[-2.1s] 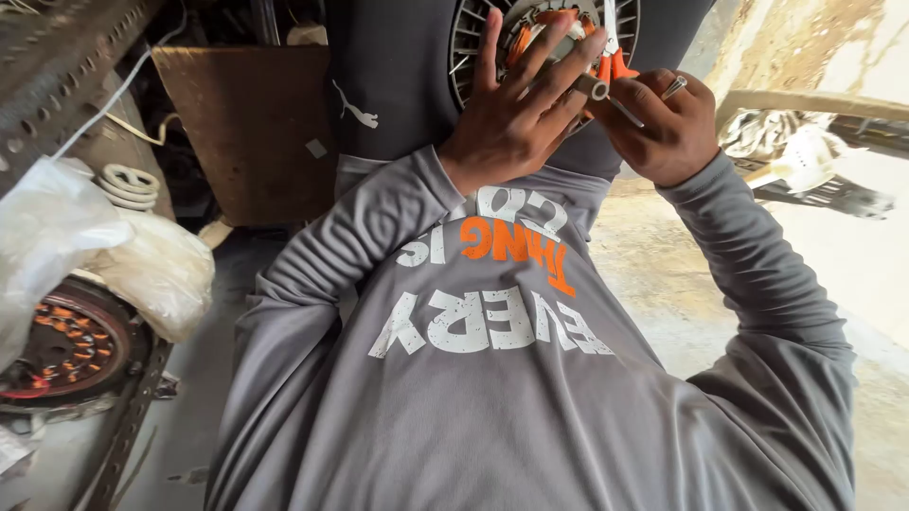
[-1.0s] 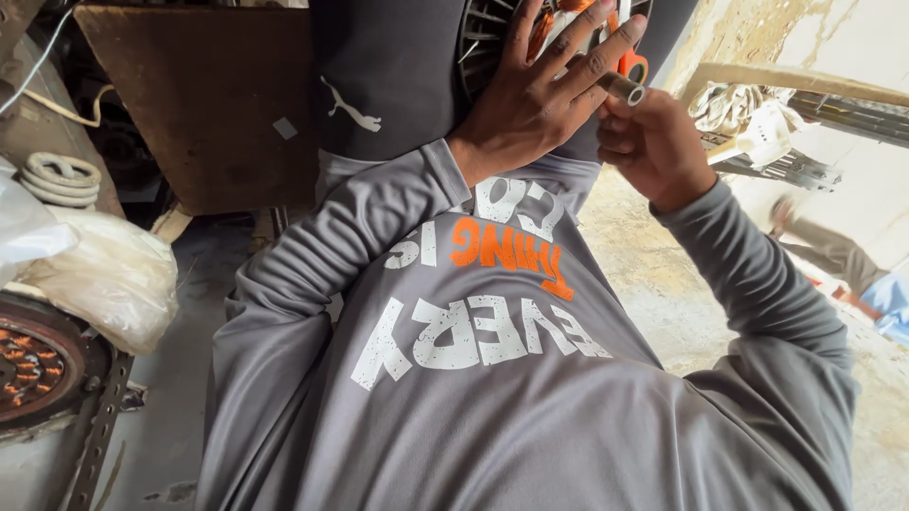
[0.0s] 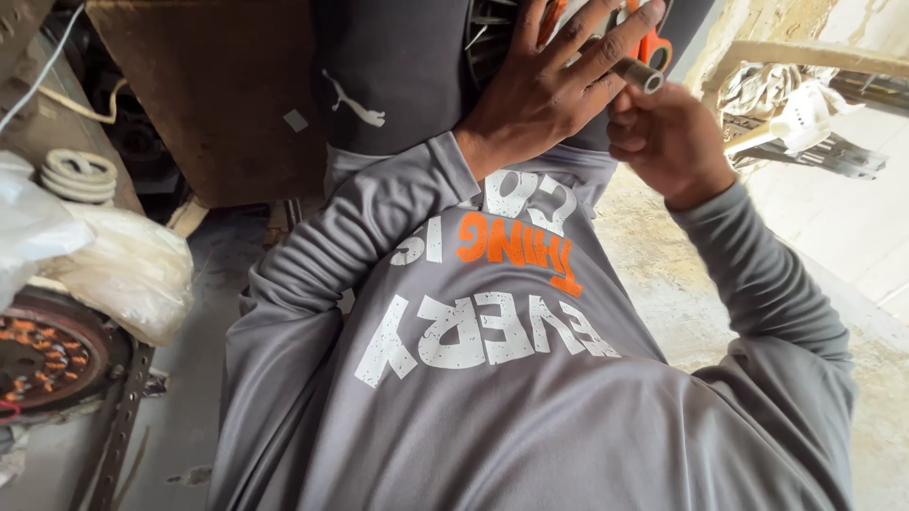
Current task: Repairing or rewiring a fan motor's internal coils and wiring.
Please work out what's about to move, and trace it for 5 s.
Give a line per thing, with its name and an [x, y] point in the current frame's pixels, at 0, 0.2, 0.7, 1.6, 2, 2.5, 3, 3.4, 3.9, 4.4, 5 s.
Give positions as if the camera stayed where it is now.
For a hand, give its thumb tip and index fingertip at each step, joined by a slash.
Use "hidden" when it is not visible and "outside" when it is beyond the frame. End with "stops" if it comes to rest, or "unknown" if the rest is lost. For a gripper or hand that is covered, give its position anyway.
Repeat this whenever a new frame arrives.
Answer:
left hand: [603, 78]/[617, 58] [620, 91]/[626, 73] [623, 79]/[633, 69] [619, 83]/[622, 80] [615, 86]/[611, 86] [612, 83]/[614, 85] [615, 84]/[614, 82] [619, 90]/[623, 81] [612, 87]/[623, 75] [614, 85]/[623, 74] [625, 80]/[628, 77]
right hand: [642, 91]/[633, 102] [624, 91]/[631, 75] [632, 95]/[649, 101] [633, 92]/[628, 101] [637, 99]/[636, 100] [641, 93]/[629, 110] [646, 102]/[638, 110] [630, 97]/[625, 107] [627, 92]/[634, 103] [637, 93]/[637, 105] [646, 93]/[652, 101]

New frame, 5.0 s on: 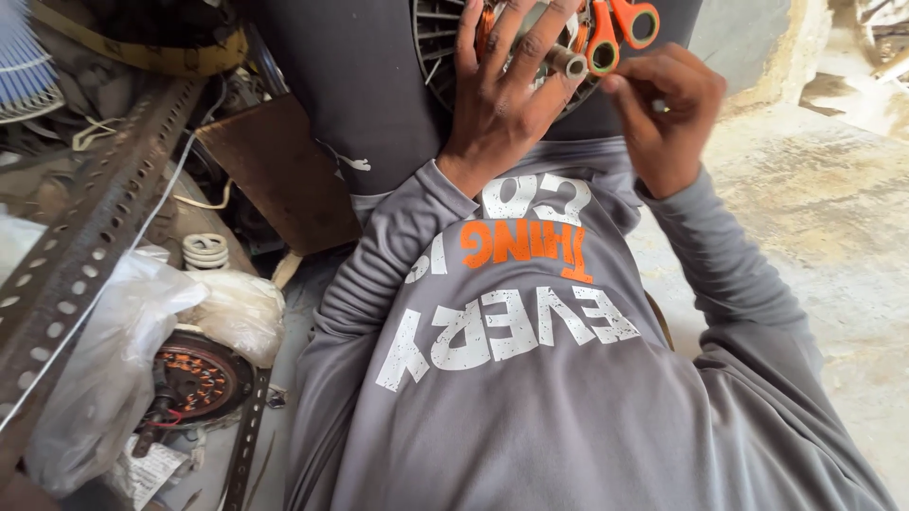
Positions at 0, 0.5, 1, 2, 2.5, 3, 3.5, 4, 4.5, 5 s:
fan stator with copper coils and shaft: [533, 28] [556, 28] [565, 30] [566, 35] [558, 35] stops
left hand: [573, 72]/[575, 68] [591, 69]/[595, 62] [622, 87]/[627, 64] [604, 77]/[616, 71] [599, 76]/[608, 69] [589, 80]/[596, 77] stops
right hand: [607, 75]/[617, 80] [611, 92]/[610, 76] [620, 83]/[632, 70] [622, 86]/[627, 86] [612, 89]/[629, 76] [605, 96]/[607, 105] [601, 96]/[604, 93] [608, 95]/[613, 100] [603, 91]/[607, 102] [604, 91]/[602, 110]

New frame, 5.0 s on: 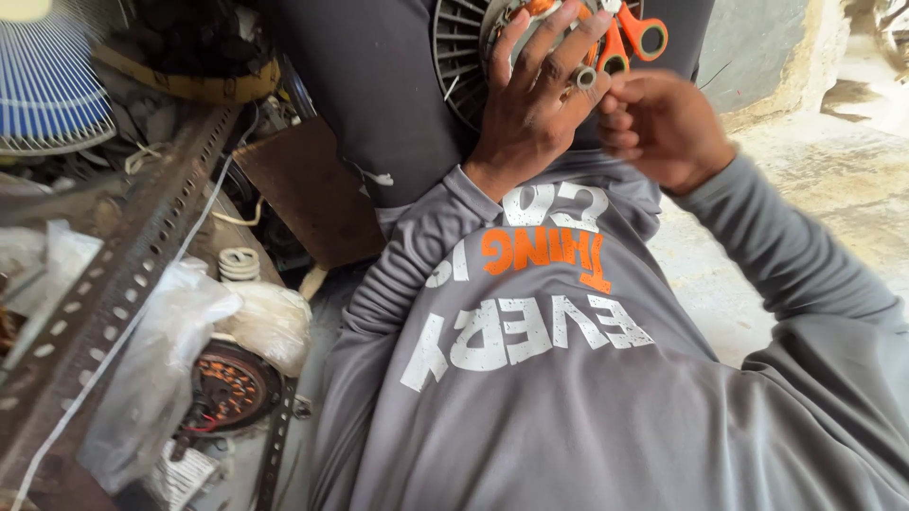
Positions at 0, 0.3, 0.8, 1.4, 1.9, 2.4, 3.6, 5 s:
left hand: [597, 82]/[597, 77] [588, 82]/[601, 75] [595, 84]/[604, 73] [593, 83]/[605, 75] [595, 86]/[609, 75] [599, 86]/[610, 80] [547, 124]/[540, 130] [575, 174]/[569, 172]
right hand: [608, 89]/[608, 107] [604, 103]/[617, 88] [602, 105]/[616, 91] [616, 96]/[628, 84] [620, 93]/[629, 93] [628, 102]/[630, 97] [696, 76]/[706, 73] [585, 175]/[587, 153]

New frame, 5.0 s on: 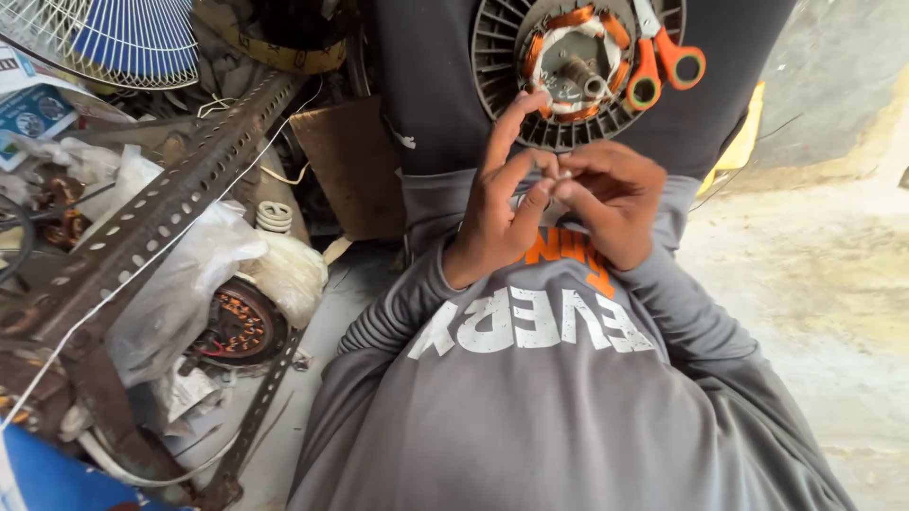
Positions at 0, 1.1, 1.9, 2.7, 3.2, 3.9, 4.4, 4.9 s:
fan stator with copper coils and shaft: [575, 65] [559, 77] [557, 70] [553, 64] [555, 66] [557, 64] [550, 66] [559, 68]
thin white insulation sleeve: [562, 176] [640, 141] [603, 137] [595, 117] [591, 117] [623, 114] [632, 115] [634, 118]
left hand: [553, 176]/[550, 175] [568, 124]/[561, 124] [569, 118]/[563, 115] [584, 119]/[580, 106] [585, 117]/[577, 112] [570, 113]/[568, 101] [570, 113]/[566, 110] [566, 116]/[565, 102]
right hand: [566, 182]/[571, 162] [637, 144]/[643, 140] [597, 138]/[610, 133] [596, 122]/[607, 113] [590, 120]/[599, 114] [622, 115]/[633, 110] [630, 116]/[641, 111] [636, 119]/[646, 114]

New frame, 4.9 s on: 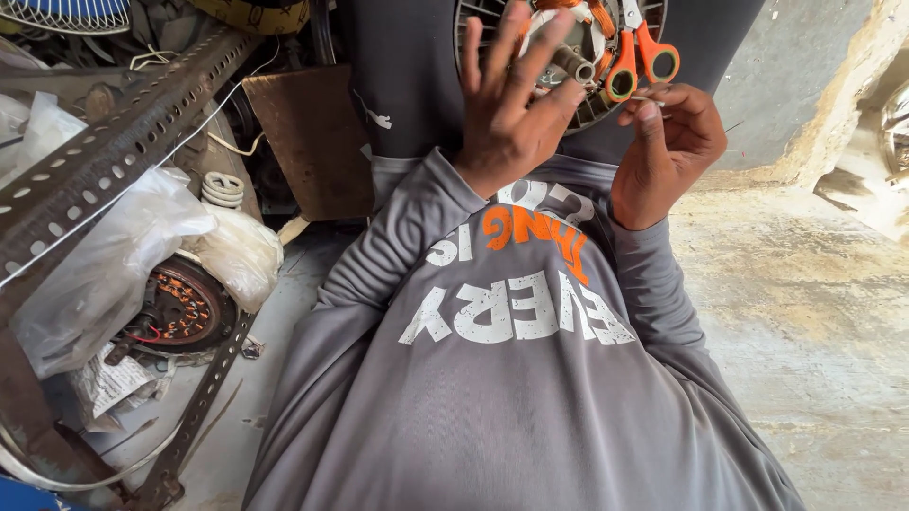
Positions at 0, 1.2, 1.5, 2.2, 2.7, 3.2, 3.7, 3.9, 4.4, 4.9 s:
thin white insulation sleeve: [646, 99] [613, 94] [612, 92] [584, 94] [576, 94] [580, 94] hidden hidden hidden hidden
left hand: [575, 94]/[576, 78] [589, 94]/[590, 83] [589, 94]/[588, 80] [565, 88]/[569, 74] [560, 102]/[568, 77] [570, 94]/[567, 90] [571, 97]/[567, 89] [567, 99]/[567, 89] [461, 50]/[455, 34] [469, 35]/[460, 46]
right hand: [648, 100]/[659, 96] [615, 99]/[626, 89] [613, 96]/[624, 88] [582, 100]/[594, 92] [576, 95]/[587, 85] [576, 94]/[589, 89] [577, 103]/[582, 91] [571, 99]/[581, 86] [597, 94]/[597, 85] [671, 67]/[673, 58]

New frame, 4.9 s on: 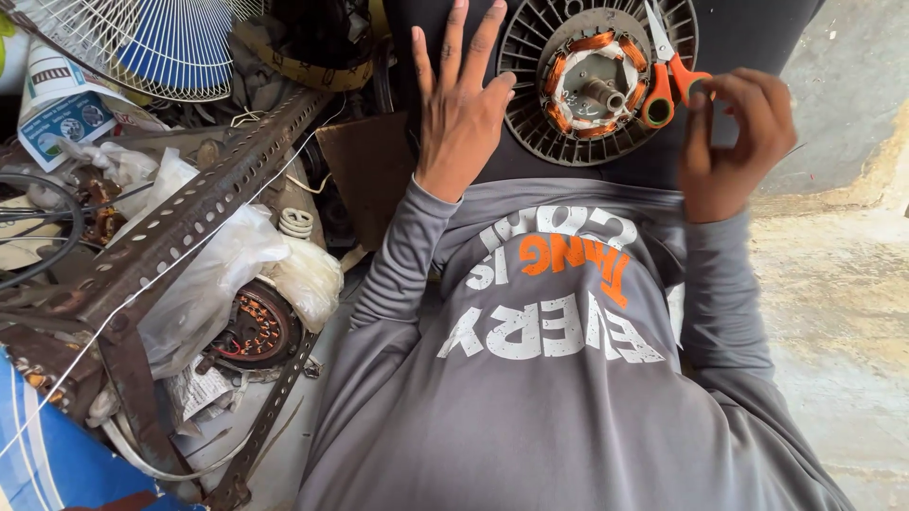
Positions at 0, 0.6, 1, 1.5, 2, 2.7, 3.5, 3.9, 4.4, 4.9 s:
orange-handled scissors: [669, 62] [669, 62] [682, 58] [583, 203] [555, 135] [555, 172] [674, 69] stops
fan stator with copper coils and shaft: [594, 85] [594, 85] [594, 85] [594, 85] [594, 85] [594, 85] [594, 85] [594, 85] [584, 65] [584, 67]
thin white insulation sleeve: hidden hidden hidden hidden hidden [533, 88] [561, 157] [548, 176] [570, 93] [563, 104]
left hand: [511, 82]/[503, 92] [500, 77]/[493, 82] [524, 87]/[514, 86] [515, 73]/[507, 89] [523, 80]/[513, 93] [528, 94]/[524, 88] [569, 168]/[565, 182] [599, 168]/[586, 164] [619, 92]/[604, 66] [601, 121]/[596, 104]
right hand: [702, 99]/[701, 91] [701, 100]/[705, 89] [671, 107]/[700, 59] [603, 237]/[585, 210] [569, 148]/[544, 156] [563, 214]/[557, 182] [656, 144]/[655, 139] [631, 171]/[627, 164] [681, 121]/[685, 122] [685, 114]/[694, 110]

